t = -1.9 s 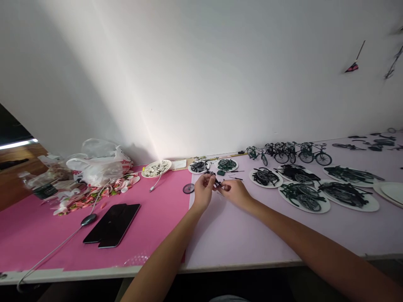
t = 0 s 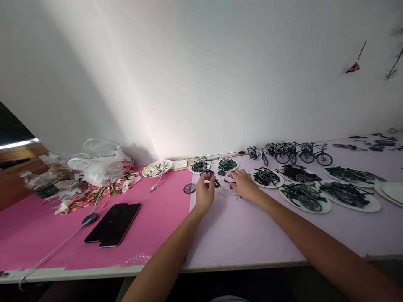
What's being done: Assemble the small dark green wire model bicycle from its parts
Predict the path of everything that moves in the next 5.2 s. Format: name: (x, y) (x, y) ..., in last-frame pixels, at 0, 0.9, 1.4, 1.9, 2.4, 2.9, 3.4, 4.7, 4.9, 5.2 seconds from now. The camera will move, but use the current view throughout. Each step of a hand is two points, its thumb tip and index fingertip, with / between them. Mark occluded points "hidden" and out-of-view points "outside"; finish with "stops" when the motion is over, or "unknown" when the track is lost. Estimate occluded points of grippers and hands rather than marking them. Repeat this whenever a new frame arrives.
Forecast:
small dark bicycle rack piece: (228, 181) (225, 177) (221, 174) (223, 175) (222, 175) (221, 177) (220, 178) hidden hidden hidden
right hand: (231, 182)/(227, 177) (227, 180)/(226, 181) (221, 184)/(223, 174) (220, 180)/(226, 184) (225, 176)/(226, 173) (222, 179)/(223, 177) (223, 178)/(222, 179) (221, 183)/(217, 185) (220, 182)/(218, 184) (220, 181)/(220, 183)

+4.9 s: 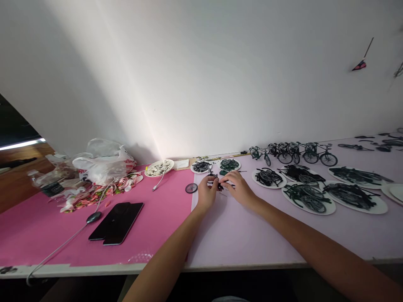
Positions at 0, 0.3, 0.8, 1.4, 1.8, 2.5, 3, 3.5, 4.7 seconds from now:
right hand: (222, 182)/(220, 184) (222, 181)/(222, 183) (224, 179)/(224, 181) (223, 181)/(223, 183) (220, 185)/(221, 183) (220, 188)/(219, 179) (221, 188)/(218, 180) (222, 188)/(219, 179) (236, 175)/(232, 176)

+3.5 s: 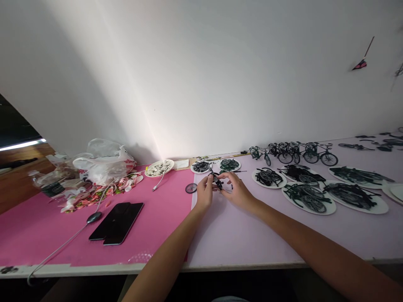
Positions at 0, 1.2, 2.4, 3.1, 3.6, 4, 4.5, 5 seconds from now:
left hand: (213, 174)/(217, 179) (218, 179)/(215, 178) (218, 180)/(216, 178) stops
right hand: (222, 188)/(219, 179) (236, 175)/(232, 176) (232, 171)/(229, 170) (230, 173)/(227, 173) (229, 174)/(225, 175) (228, 174)/(224, 174) (227, 174)/(227, 177) (228, 173)/(234, 184)

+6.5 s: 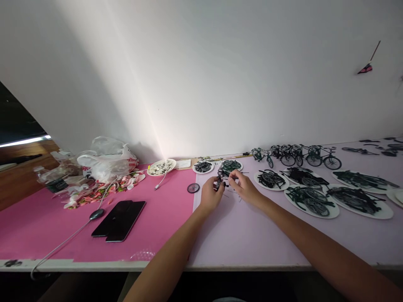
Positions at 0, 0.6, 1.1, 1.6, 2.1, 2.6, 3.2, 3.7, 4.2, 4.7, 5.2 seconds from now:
left hand: (222, 183)/(221, 180) (221, 183)/(222, 182) (221, 183)/(221, 182) (221, 183)/(220, 181) (221, 184)/(220, 180) (221, 184)/(221, 180) (219, 182)/(218, 178) (218, 179)/(214, 177) (219, 180)/(215, 178) stops
right hand: (229, 179)/(230, 181) (228, 178)/(231, 183) (228, 178)/(231, 184) (236, 174)/(239, 178) (235, 181)/(237, 182) (230, 191)/(230, 193) (237, 186)/(230, 187) (226, 184)/(225, 188) stops

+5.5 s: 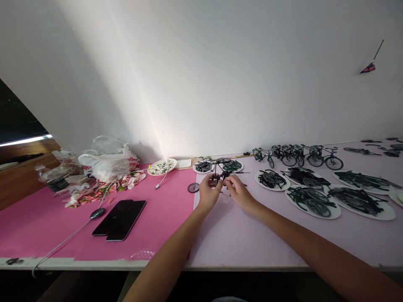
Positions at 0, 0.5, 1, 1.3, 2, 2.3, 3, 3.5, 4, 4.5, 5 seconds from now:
left hand: (222, 180)/(219, 176) (220, 177)/(220, 181) (223, 178)/(221, 184) (224, 179)/(222, 185) (227, 181)/(225, 182) (223, 178)/(220, 180) stops

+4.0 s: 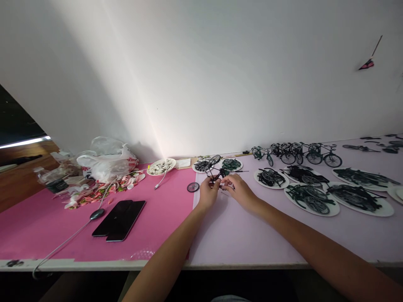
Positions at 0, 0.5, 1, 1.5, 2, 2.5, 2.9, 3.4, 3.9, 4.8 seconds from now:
right hand: (224, 186)/(222, 184) (227, 182)/(222, 182) (225, 181)/(227, 179) (225, 180)/(227, 176) (225, 180)/(229, 176) (225, 178)/(230, 176) (226, 177)/(228, 176) (245, 194)/(243, 190) (247, 196)/(244, 194) (245, 190)/(247, 191)

